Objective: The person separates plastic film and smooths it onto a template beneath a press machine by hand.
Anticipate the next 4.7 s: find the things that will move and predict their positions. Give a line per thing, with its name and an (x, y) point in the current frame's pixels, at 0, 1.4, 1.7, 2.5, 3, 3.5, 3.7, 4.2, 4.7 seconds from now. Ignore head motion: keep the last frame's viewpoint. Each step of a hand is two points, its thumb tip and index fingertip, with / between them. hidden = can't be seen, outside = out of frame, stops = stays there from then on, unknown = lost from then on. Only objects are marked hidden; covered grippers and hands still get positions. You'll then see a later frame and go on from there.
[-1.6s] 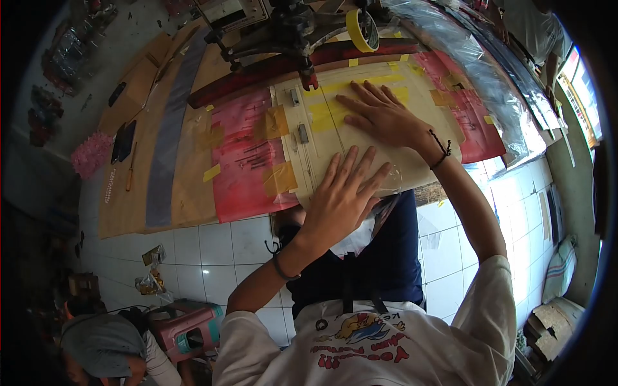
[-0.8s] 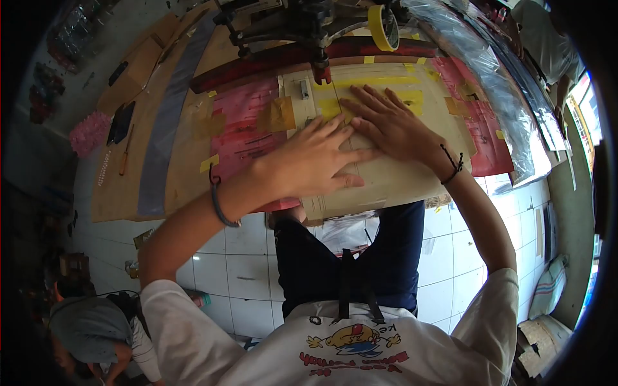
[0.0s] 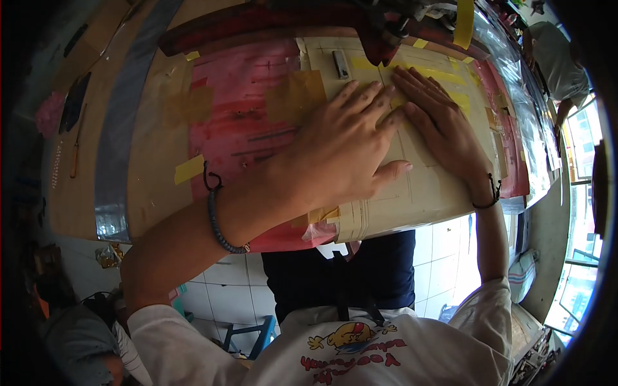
left hand: (403, 166)/(396, 111) (390, 142)/(362, 80) (389, 142)/(363, 79) (386, 139)/(365, 77) (387, 141)/(364, 80) (388, 128)/(360, 68) (385, 129)/(362, 71) (381, 120)/(362, 68) (386, 128)/(362, 72)

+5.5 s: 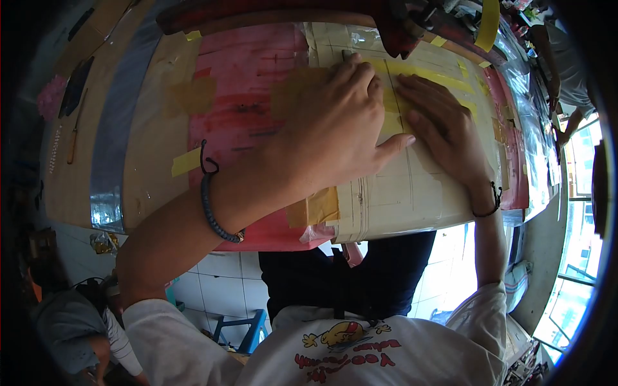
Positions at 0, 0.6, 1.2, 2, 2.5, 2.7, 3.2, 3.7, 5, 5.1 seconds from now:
clear plastic film sheet: (406, 154) (408, 156) (406, 152) (408, 157) (407, 161) (406, 163) (408, 162) (406, 160) (394, 174) (399, 175)
left hand: (397, 136)/(369, 76) (396, 144)/(375, 91) (395, 138)/(377, 75) (383, 132)/(367, 88) (370, 171)/(366, 75) (371, 172)/(366, 78) (376, 172)/(367, 76) unknown

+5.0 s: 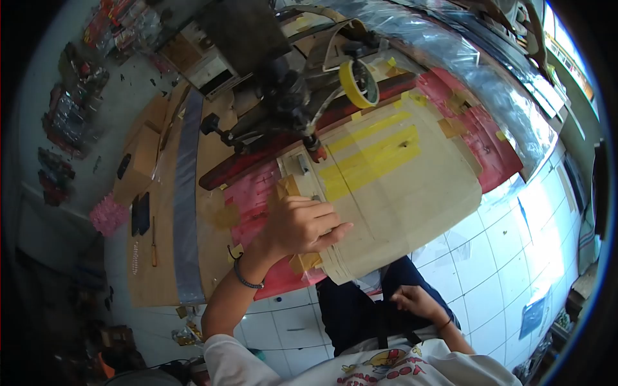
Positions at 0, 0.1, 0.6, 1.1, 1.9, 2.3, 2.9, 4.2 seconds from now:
clear plastic film sheet: (396, 212) (400, 211) (401, 210) (401, 208) (401, 205) (396, 204) (395, 205) (368, 222)
left hand: (345, 228)/(332, 227) (346, 232)/(325, 231) (257, 296)/(236, 286) (206, 248)/(184, 237) (243, 252)/(222, 223) (316, 304)/(316, 270) (371, 256)/(357, 220) (364, 240)/(351, 219)
right hand: (395, 292)/(395, 305) (392, 281)/(393, 293) (383, 267)/(388, 271) (382, 268)/(385, 270) (387, 266)/(389, 271) (383, 268)/(384, 274) (402, 268)/(399, 274) (385, 194)/(380, 181)

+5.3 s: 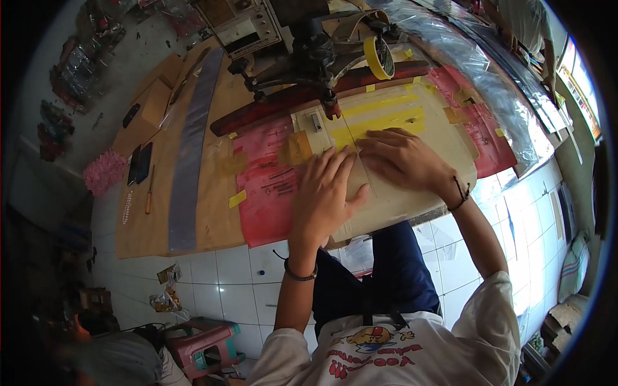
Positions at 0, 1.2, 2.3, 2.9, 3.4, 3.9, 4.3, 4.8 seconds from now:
clear plastic film sheet: (377, 183) (366, 175) (361, 171) (361, 171) (366, 175) (366, 176) (365, 173) (362, 172)
right hand: (375, 164)/(365, 149) (361, 160)/(357, 133) (358, 158)/(351, 131) (358, 159)/(352, 131) (357, 155)/(350, 129) (355, 153)/(347, 127) (355, 146)/(348, 123) (356, 154)/(343, 135)

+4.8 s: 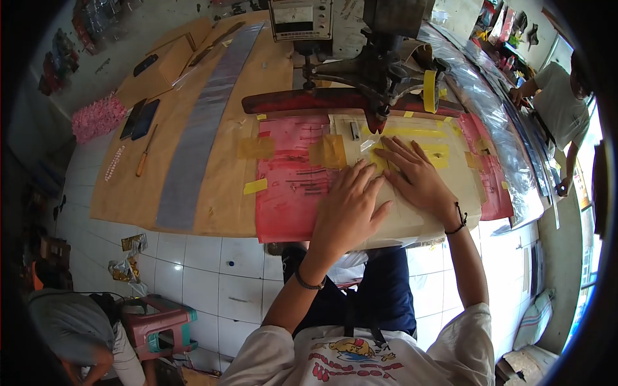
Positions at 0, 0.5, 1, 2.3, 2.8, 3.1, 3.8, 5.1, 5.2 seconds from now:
left hand: (389, 203)/(378, 176) (387, 202)/(379, 177) (361, 189)/(371, 153) (377, 195)/(369, 168) (377, 195)/(370, 168) (378, 194)/(371, 169) (382, 197)/(376, 177) (385, 202)/(374, 168) (386, 202)/(374, 168)

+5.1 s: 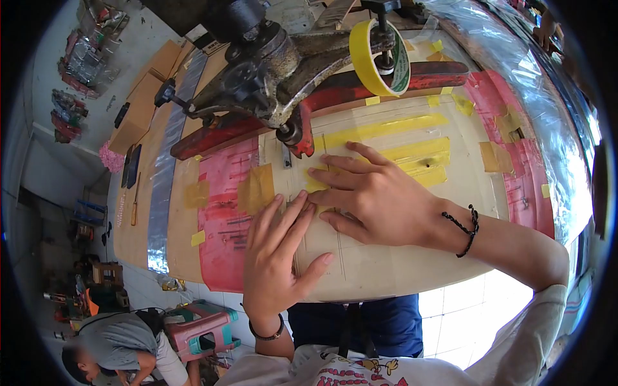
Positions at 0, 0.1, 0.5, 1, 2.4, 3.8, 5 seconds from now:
left hand: (329, 253)/(311, 206) (331, 254)/(311, 206) (335, 258)/(308, 206) (333, 255)/(308, 208) (325, 250)/(313, 212) (327, 252)/(312, 210) (327, 258)/(314, 221)
right hand: (329, 220)/(318, 196) (330, 220)/(317, 195) (329, 215)/(313, 194) (328, 215)/(311, 194) (332, 211)/(330, 197) stops

